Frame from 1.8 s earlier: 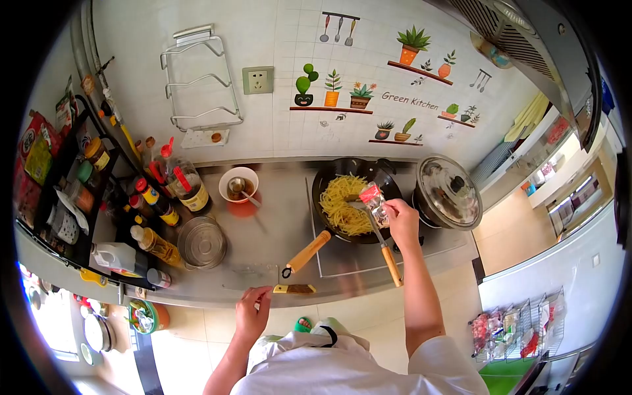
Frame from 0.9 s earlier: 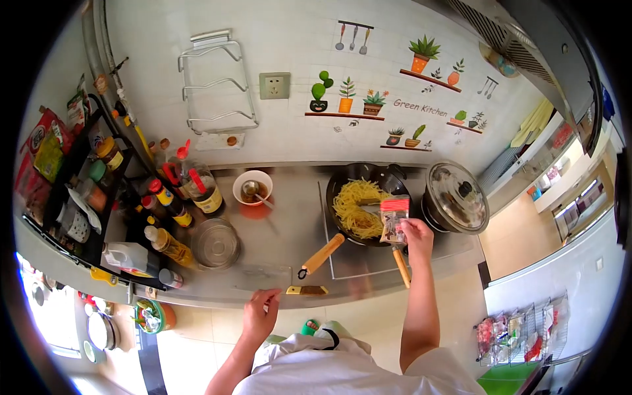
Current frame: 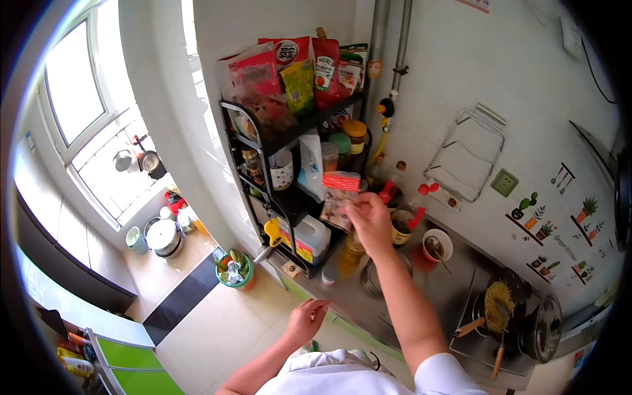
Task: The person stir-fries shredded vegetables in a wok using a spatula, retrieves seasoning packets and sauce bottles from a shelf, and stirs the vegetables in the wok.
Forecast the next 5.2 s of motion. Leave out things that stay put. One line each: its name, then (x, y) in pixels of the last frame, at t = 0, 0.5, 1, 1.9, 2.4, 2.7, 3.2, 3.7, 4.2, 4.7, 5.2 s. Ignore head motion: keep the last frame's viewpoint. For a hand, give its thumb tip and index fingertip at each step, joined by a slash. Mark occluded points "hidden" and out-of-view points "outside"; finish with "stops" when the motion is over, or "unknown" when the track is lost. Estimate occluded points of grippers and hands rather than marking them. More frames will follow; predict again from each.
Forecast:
small red and clear seasoning packet: (339, 198) (279, 179) stops
white and blue seasoning bag: (311, 164) (311, 164) (310, 159) (354, 183) (508, 300) (531, 331) (535, 329) (537, 305) (537, 309) (540, 308) (537, 320)
left hand: (326, 309)/(329, 303) (293, 295)/(296, 291) (294, 293)/(297, 289) (312, 298)/(315, 295) (403, 332)/(408, 331) (425, 345)/(430, 344) (436, 347)/(439, 345) (433, 346)/(437, 343) stops
right hand: (348, 204)/(353, 202) (286, 183)/(293, 182) (296, 188)/(300, 181) (370, 203)/(372, 203) (509, 315)/(515, 309) (530, 342)/(537, 337) (543, 335)/(540, 336) (547, 308)/(545, 310) (547, 312)/(546, 316) (547, 313)/(547, 316) (545, 325)/(544, 328)

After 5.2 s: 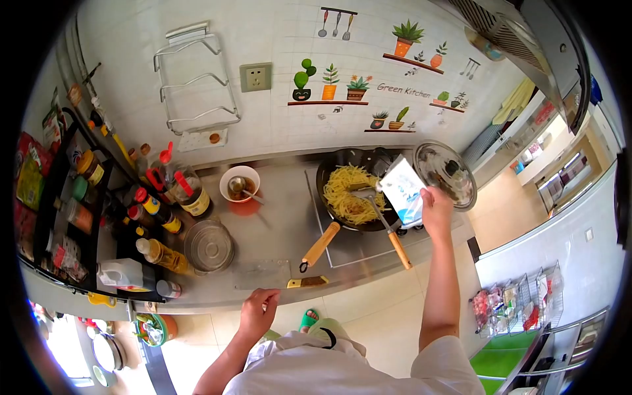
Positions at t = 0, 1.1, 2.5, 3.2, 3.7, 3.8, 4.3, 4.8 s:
white and blue seasoning bag: (404, 192) (425, 206) (70, 236) (65, 229) (71, 233) stops
metal spatula with wooden handle: (385, 222) (385, 222) (385, 222) (385, 222) (385, 222) (385, 222) (385, 222) (404, 220)
left hand: (275, 298)/(277, 292) (271, 300)/(273, 294) (151, 334)/(152, 329) (155, 335)/(156, 330) (161, 331)/(162, 325) (166, 327)/(168, 322) (244, 300)/(247, 295) (318, 262)/(311, 246)
right hand: (424, 190)/(426, 192) (444, 214)/(440, 213) (75, 226)/(75, 222) (73, 222)/(74, 218) (84, 242)/(84, 232) (97, 242)/(94, 233) (358, 276)/(359, 262) (424, 250)/(420, 230)

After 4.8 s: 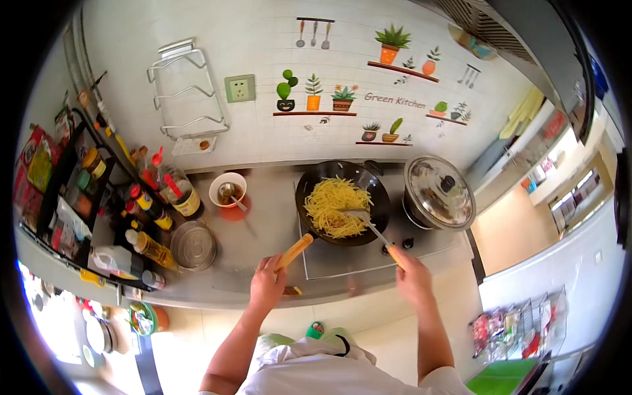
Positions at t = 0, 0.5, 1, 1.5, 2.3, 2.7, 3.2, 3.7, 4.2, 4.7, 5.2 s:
metal spatula with wooden handle: (380, 237) (371, 225) (373, 233) (374, 205) (383, 185) (361, 200) (362, 217) (388, 194) (390, 180) (368, 210) (368, 213)
right hand: (400, 271)/(396, 248) (388, 254)/(383, 236) (404, 260)/(389, 245) (401, 216)/(397, 208) (410, 195)/(416, 190) (396, 216)/(387, 199) (389, 234)/(386, 221) (411, 194)/(421, 200) (413, 191)/(417, 180) (409, 223)/(399, 208) (391, 227)/(391, 217)

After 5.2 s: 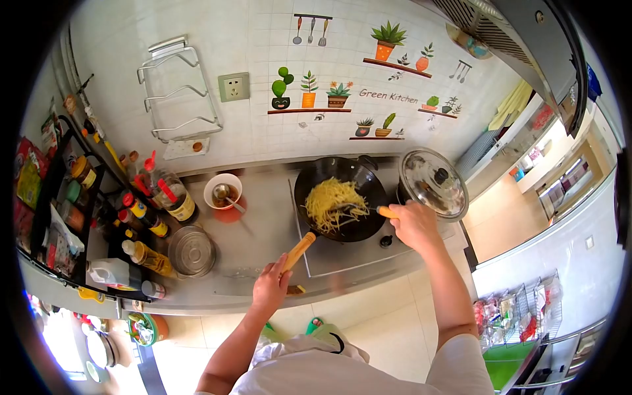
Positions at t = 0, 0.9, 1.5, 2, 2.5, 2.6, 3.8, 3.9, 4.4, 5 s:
metal spatula with wooden handle: (371, 209) (384, 184) (365, 198) (372, 210) (397, 192) (378, 193) (390, 197) (396, 209) (391, 190) (378, 188)
right hand: (394, 222)/(393, 212) (416, 189)/(412, 177) (403, 209)/(392, 194) (399, 225)/(395, 212) (419, 186)/(427, 190) (402, 195)/(409, 199) (432, 203)/(418, 194) (436, 213)/(422, 203) (415, 196)/(420, 196) (407, 198)/(407, 193)

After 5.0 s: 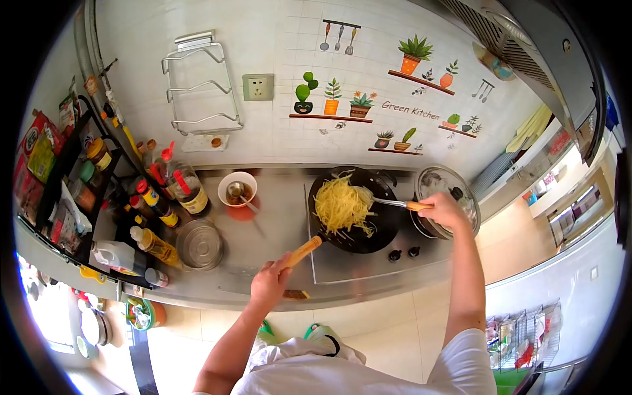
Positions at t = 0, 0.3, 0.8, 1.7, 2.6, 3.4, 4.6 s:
metal spatula with wooden handle: (393, 202) (402, 183) (388, 206) (414, 206) (396, 183) (391, 237) (406, 197)
right hand: (421, 214)/(421, 210) (427, 194)/(427, 184) (427, 209)/(413, 199) (437, 201)/(446, 204) (417, 192)/(417, 184) (425, 247)/(420, 235) (432, 207)/(434, 199)

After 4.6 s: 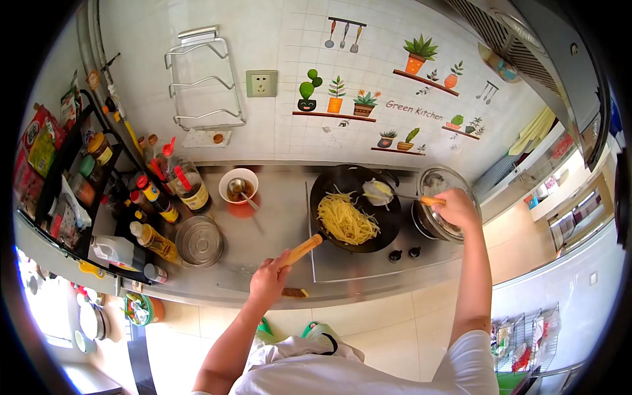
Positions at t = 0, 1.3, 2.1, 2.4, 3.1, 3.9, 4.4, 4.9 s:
metal spatula with wooden handle: (409, 197) (384, 216) (404, 198) (385, 176) (399, 235) (388, 250) (388, 234) (386, 246)
left hand: (288, 270)/(287, 252) (288, 269)/(287, 251) (277, 254)/(273, 241) stops
right hand: (434, 208)/(436, 200) (408, 234)/(407, 221) (436, 207)/(433, 197) (414, 186)/(408, 173) (432, 251)/(425, 236) (410, 288)/(408, 266) (392, 266)/(399, 246) (391, 280)/(399, 260)

